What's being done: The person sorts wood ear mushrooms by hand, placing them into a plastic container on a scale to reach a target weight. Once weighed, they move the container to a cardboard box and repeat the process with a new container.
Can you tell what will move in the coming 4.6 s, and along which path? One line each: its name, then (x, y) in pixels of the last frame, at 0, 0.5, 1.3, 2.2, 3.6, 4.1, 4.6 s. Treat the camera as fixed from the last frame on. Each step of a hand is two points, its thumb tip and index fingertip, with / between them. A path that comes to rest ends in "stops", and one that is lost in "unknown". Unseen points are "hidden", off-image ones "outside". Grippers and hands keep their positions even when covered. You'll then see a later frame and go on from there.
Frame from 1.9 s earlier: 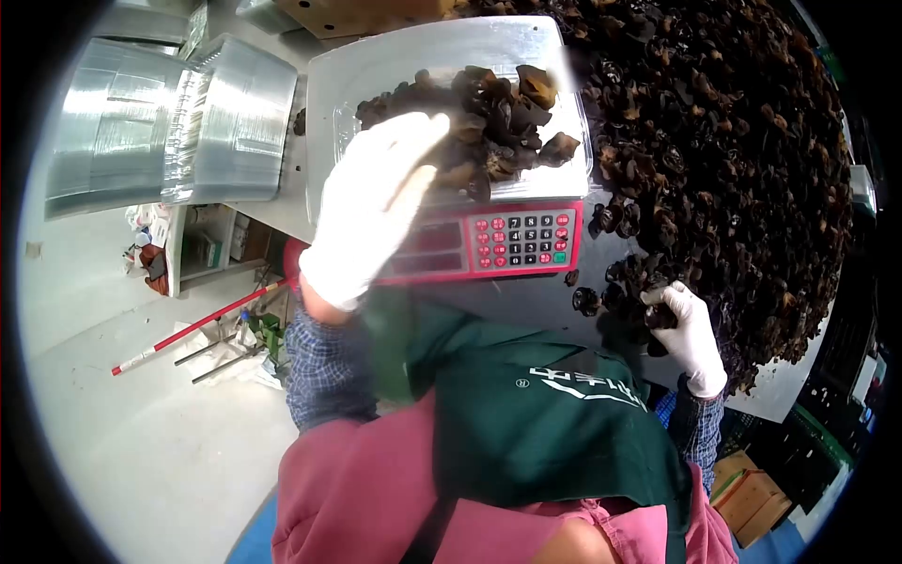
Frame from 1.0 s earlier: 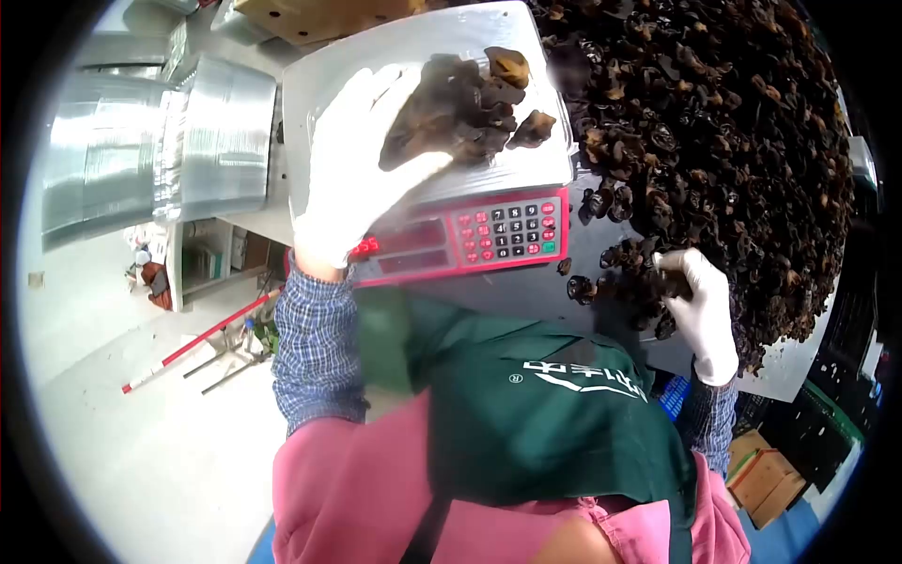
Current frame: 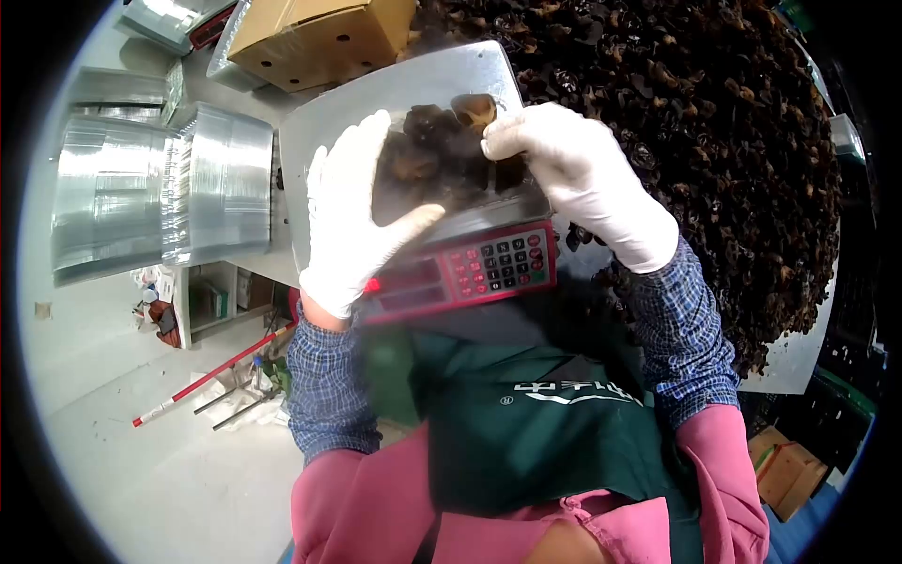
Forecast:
clear plastic container: (426, 162) (426, 162) (426, 162) (327, 21) outside stops
clear plastic container: hidden hidden hidden hidden (263, 113) (424, 148) (424, 148)
left hand: (433, 213)/(387, 121) (317, 221)/(276, 179) (306, 231)/(293, 211) (236, 73)/(240, 65) (257, 181)/(250, 176) (543, 324)/(564, 275) (601, 343)/(616, 273)
right hand: (541, 154)/(505, 146) (568, 138)/(541, 117) (547, 146)/(542, 146) outside (717, 344)/(718, 326) (676, 355)/(692, 339) (632, 331)/(641, 306)

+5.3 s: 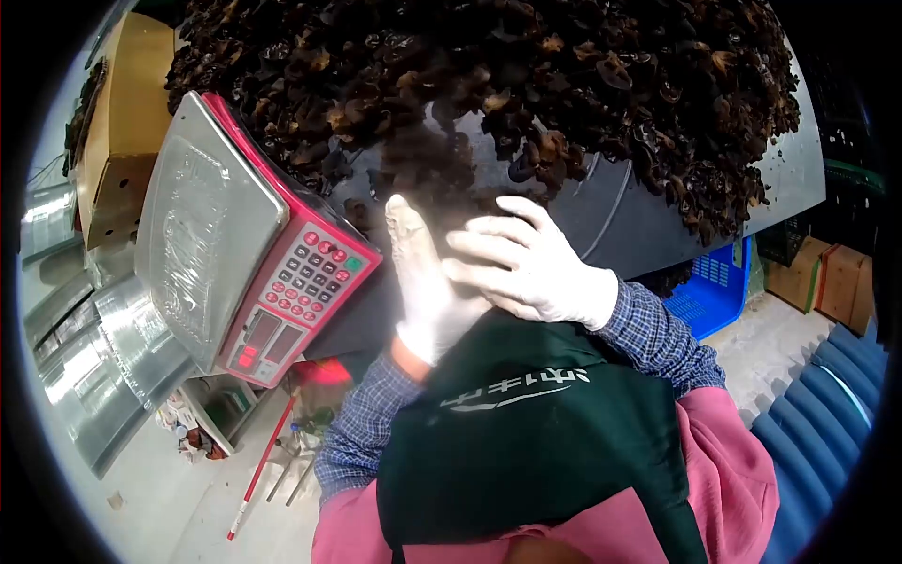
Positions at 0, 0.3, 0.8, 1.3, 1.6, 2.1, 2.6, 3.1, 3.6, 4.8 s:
handful of wood ear mushrooms: (444, 197) (465, 219) (466, 226) (471, 227) (488, 248) (479, 209) (485, 191) (161, 228) (177, 243) (200, 210)
left hand: (495, 269)/(416, 205) (508, 278)/(404, 208) (510, 278)/(400, 206) (507, 278)/(421, 200) (511, 296)/(443, 210) (498, 247)/(449, 145) (492, 235)/(428, 128) (169, 269)/(127, 237) (190, 272)/(133, 255) (205, 273)/(141, 238)
right hand: (483, 285)/(451, 261) (540, 192)/(528, 150) (452, 175)/(440, 129) (521, 192)/(511, 140) (518, 286)/(516, 204) (488, 221)/(457, 152) (474, 218)/(456, 142) (152, 259)/(140, 217) (178, 260)/(149, 270) (224, 219)/(166, 192)

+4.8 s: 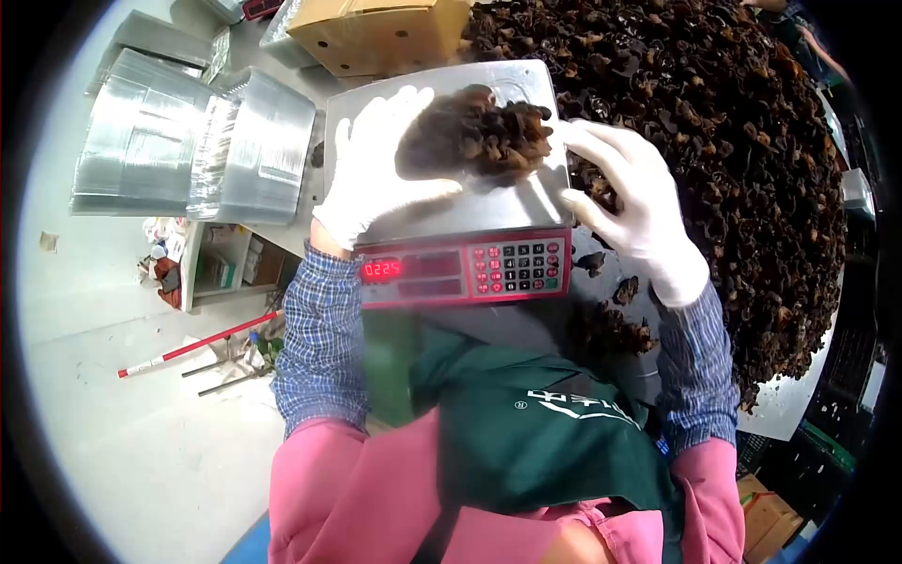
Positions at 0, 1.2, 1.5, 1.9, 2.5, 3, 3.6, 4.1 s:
handful of wood ear mushrooms: (472, 138) (462, 151) (457, 158) stops
wood ear mushroom piece: hidden hidden hidden hidden (420, 117) (375, 103) (490, 332) hidden
left hand: (444, 184)/(426, 99) (431, 185)/(403, 110) (317, 175)/(307, 149) (297, 197)/(291, 175) (412, 113)/(415, 99) (364, 97)/(372, 86) (512, 336)/(523, 311) (568, 342)/(589, 309)
right hand: (571, 198)/(567, 139) (508, 163)/(509, 87) (596, 130)/(590, 108) (588, 144)/(582, 131) (602, 156)/(600, 137) (609, 159)/(607, 139) (662, 388)/(662, 365) (666, 435)/(680, 411)

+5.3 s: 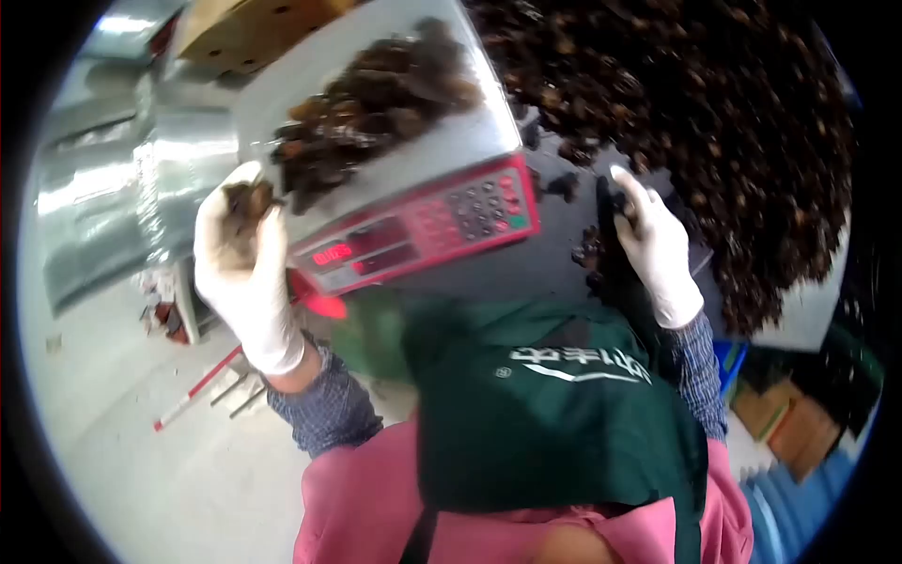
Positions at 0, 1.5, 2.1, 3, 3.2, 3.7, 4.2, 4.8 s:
clear plastic container: (369, 120) (369, 120) (303, 36) outside stops
clear plastic container: hidden hidden hidden (197, 174) (195, 173) (168, 180) (363, 111) (361, 110)
handful of wood ear mushrooms: (369, 113) (369, 113) (302, 30) outside stops
left hand: (281, 214)/(241, 178) (242, 205)/(232, 180) (201, 127)/(202, 110) (165, 209)/(166, 215) (163, 207)/(166, 219) (153, 206)/(146, 214) (358, 213)/(329, 169) (417, 203)/(403, 148)
right hand: (628, 210)/(625, 197) (515, 7)/(496, 3) outside outside (621, 15)/(599, 4) (740, 171)/(723, 152) (696, 214)/(688, 194) (680, 246)/(683, 220)

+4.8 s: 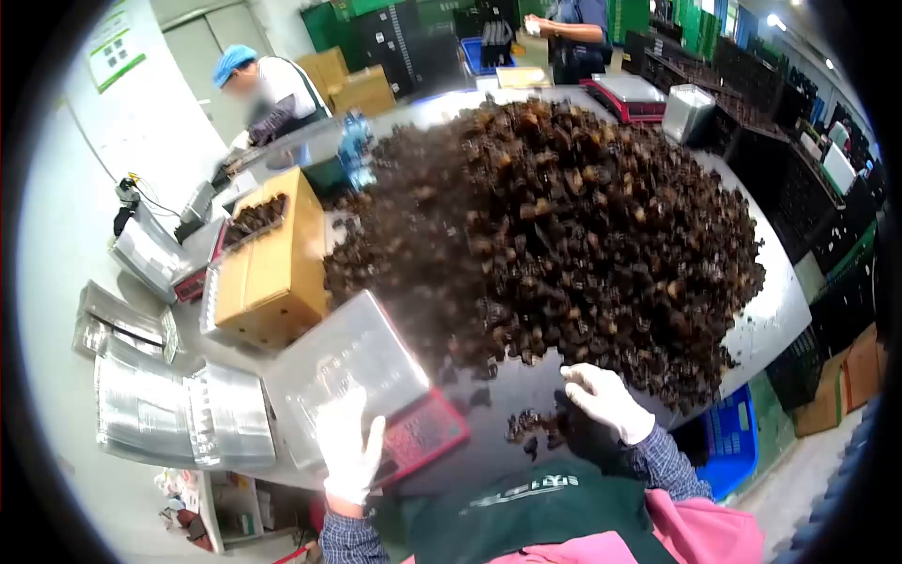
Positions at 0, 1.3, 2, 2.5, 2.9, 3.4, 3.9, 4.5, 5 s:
small wood ear mushroom scraps: (538, 429) (537, 435) (538, 443) (517, 456) (505, 461) hidden hidden hidden hidden
left hand: (381, 422)/(365, 395) (547, 453)/(533, 408) (532, 451)/(535, 408) (521, 451)/(529, 436) (505, 453)/(514, 436) (529, 430)/(540, 408) (546, 443)/(532, 397) (553, 442)/(523, 385) (551, 443)/(517, 385)
right hand: (568, 389)/(566, 372) (557, 437)/(562, 407) (543, 445)/(539, 430) (542, 423)/(549, 382) (535, 435)/(522, 410) (589, 397)/(594, 373) (598, 341)/(602, 314) (580, 442)/(564, 432) (558, 418)/(554, 392)

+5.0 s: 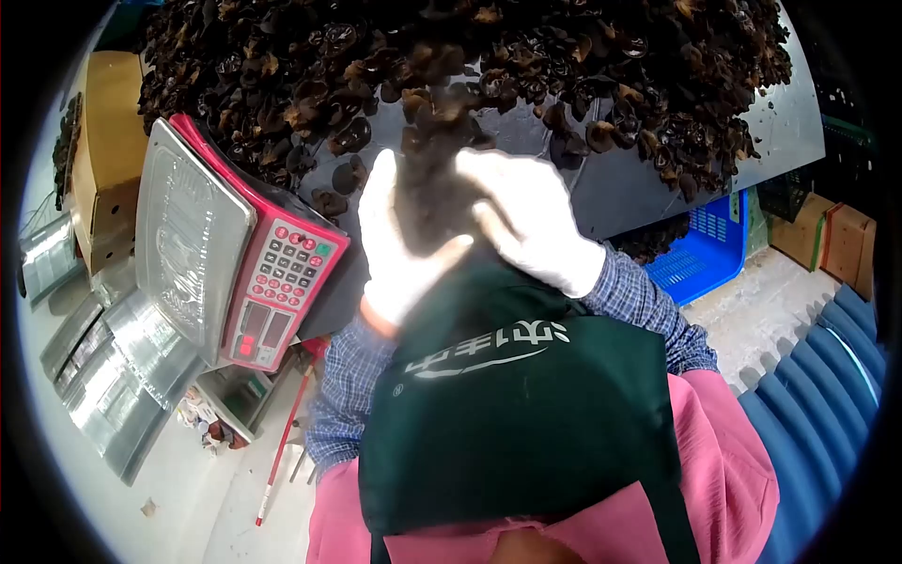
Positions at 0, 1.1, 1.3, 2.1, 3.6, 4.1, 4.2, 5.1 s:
handful of wood ear mushrooms: (437, 204) (451, 209) (445, 214) (448, 222) (445, 228) (380, 204) (276, 226) (161, 274)
wood ear mushroom piece: hidden (545, 167) (562, 154) hidden hidden hidden hidden hidden
left hand: (478, 253)/(396, 160) (465, 248)/(395, 168) (452, 255)/(380, 178) (443, 271)/(379, 196) (449, 251)/(406, 182) (387, 227)/(324, 155) (292, 246)/(215, 187) (169, 290)/(139, 273)
right hand: (484, 205)/(468, 161) (573, 171)/(562, 151) (601, 203)/(588, 183) (595, 136)/(577, 106) (470, 235)/(415, 197) (381, 204)/(329, 173) (286, 219)/(216, 203) (172, 272)/(143, 262)

